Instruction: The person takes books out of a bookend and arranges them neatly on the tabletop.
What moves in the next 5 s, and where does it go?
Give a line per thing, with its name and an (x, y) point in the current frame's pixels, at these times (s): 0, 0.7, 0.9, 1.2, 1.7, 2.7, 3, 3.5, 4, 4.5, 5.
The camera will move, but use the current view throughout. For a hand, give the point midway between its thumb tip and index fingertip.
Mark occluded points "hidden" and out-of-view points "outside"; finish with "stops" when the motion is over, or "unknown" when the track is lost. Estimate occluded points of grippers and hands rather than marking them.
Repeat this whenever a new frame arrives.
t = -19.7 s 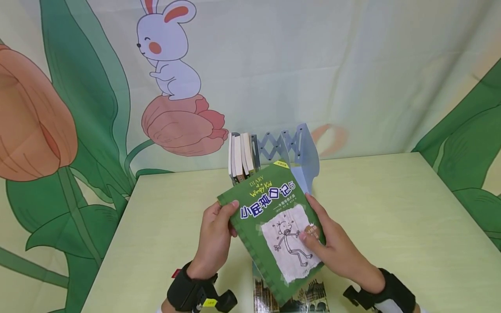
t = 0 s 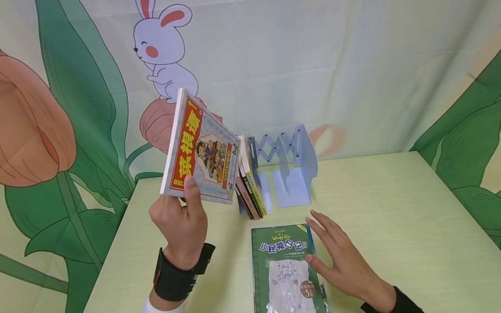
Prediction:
pale blue cartoon book with red title banner: (204, 152) (207, 158) (212, 162) (213, 164) (226, 175) (248, 197) (256, 204) (269, 213) (275, 223) (275, 229) (274, 231)
left hand: (190, 168) (188, 175) (189, 175) (189, 175) (203, 181) (226, 194) (233, 200) (243, 209) (247, 212) (243, 209) (240, 205)
right hand: (295, 229) (296, 228) (297, 227) (292, 215) (291, 213) (289, 203) (287, 200) (286, 198) (288, 198) (287, 202) (286, 203)

